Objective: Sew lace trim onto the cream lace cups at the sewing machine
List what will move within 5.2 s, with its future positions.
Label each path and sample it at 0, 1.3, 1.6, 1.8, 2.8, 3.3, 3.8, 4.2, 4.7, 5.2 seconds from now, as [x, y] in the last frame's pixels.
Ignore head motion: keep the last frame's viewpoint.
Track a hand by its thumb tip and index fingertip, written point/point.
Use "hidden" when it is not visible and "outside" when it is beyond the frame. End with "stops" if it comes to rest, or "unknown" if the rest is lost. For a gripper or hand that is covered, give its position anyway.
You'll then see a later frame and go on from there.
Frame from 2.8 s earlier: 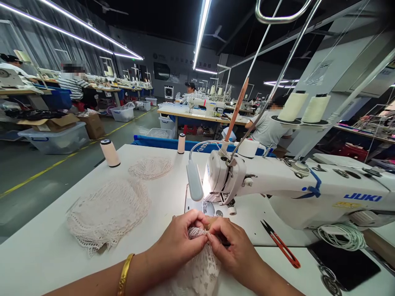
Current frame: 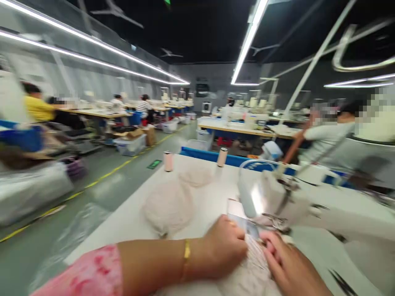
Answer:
cream lace cup with trim: [254, 267] [253, 266] [254, 268] [254, 265] [252, 231] [251, 233] [250, 236] [251, 237] [253, 240] [255, 235]
left hand: [242, 254]/[238, 256] [246, 245]/[252, 242] [248, 245]/[251, 242] [248, 246]/[250, 242] [249, 232]/[247, 233] [256, 247]/[247, 244] unknown

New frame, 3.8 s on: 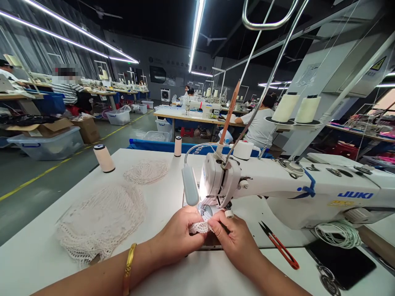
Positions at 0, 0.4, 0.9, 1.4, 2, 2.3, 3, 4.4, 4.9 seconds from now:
cream lace cup with trim: [199, 226] [200, 227] [203, 228] [206, 222] [206, 216] [204, 222] [206, 218] [198, 215] [207, 242]
right hand: [212, 218]/[214, 233] [212, 218]/[214, 234] [208, 245]/[216, 254] [209, 231]/[218, 244] [215, 221]/[207, 224] [220, 235]/[212, 247] [221, 233]/[209, 238] [216, 227]/[202, 226] [224, 228]/[215, 232]

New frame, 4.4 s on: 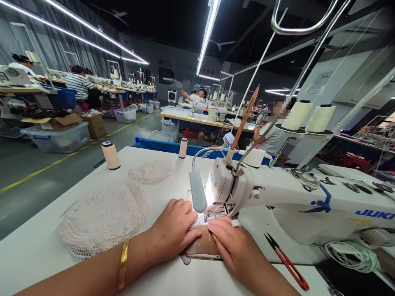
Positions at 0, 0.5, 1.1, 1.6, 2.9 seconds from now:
cream lace cup with trim: [201, 220] [210, 250] [210, 249] [208, 241] [208, 222]
left hand: [200, 230]/[192, 230] [197, 235]/[195, 245] [200, 241]/[200, 248] [197, 232]/[202, 238] [199, 229]/[203, 237]
right hand: [220, 235]/[206, 233] [229, 236]/[218, 240] [223, 243]/[217, 254] [225, 239]/[210, 242] [226, 237]/[208, 232]

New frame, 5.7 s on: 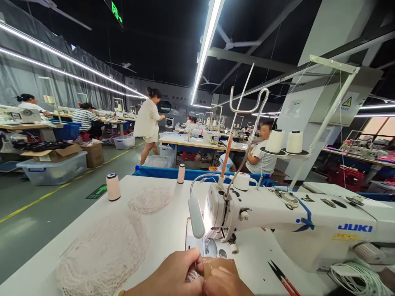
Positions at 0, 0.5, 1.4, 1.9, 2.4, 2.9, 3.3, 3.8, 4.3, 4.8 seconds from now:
cream lace cup with trim: [194, 275] outside outside outside outside outside outside outside stops
left hand: [196, 286]/[198, 276] [203, 277]/[197, 279] [210, 275]/[208, 279] [211, 276]/[207, 283] [210, 275]/[214, 272] [210, 273]/[207, 280] [209, 273]/[212, 269] [209, 273]/[209, 276] [211, 272]/[207, 277] [209, 271]/[202, 279]

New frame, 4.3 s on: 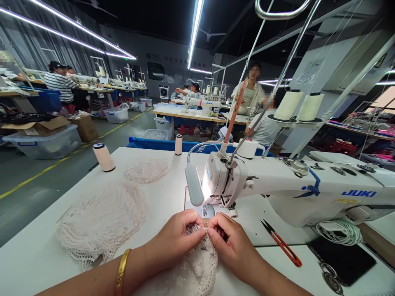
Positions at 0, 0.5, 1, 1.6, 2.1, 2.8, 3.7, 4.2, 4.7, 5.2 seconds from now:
cream lace cup with trim: [200, 261] [199, 262] [201, 261] [199, 257] [197, 249] [196, 244] [199, 220] [200, 223] [198, 219] [204, 218]
left hand: [206, 231]/[202, 235] [205, 230]/[198, 237] [196, 230]/[201, 239] [199, 230]/[205, 234] [198, 224]/[203, 228] [198, 221]/[202, 226] unknown
right hand: [210, 227]/[212, 239] [208, 227]/[211, 238] [209, 223]/[209, 227] [214, 226]/[209, 233] [216, 222]/[207, 226] [216, 220]/[206, 220] [210, 217]/[214, 229] [211, 225]/[214, 237] [216, 229]/[214, 240] [216, 223]/[209, 225]

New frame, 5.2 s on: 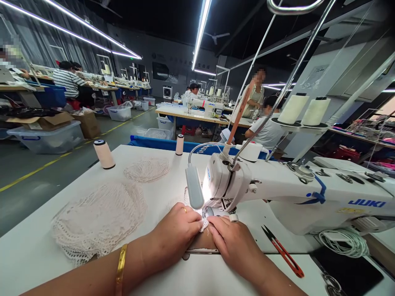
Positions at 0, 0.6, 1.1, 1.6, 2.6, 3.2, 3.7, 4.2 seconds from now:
cream lace cup with trim: [202, 221] [201, 219] [201, 216] [195, 235] [208, 224] [208, 221] [209, 214] [204, 215]
left hand: [194, 229]/[200, 233] [194, 229]/[202, 234] [194, 221]/[191, 229] [190, 216]/[186, 227] [198, 233]/[199, 246] [194, 237]/[200, 245] [196, 221]/[199, 230] [197, 218]/[202, 220]
right hand: [215, 226]/[208, 228] [216, 228]/[208, 233] [215, 227]/[207, 230] [209, 236]/[207, 237] [219, 239]/[212, 249] [219, 237]/[210, 245] [219, 231]/[207, 231] [219, 225]/[203, 210]

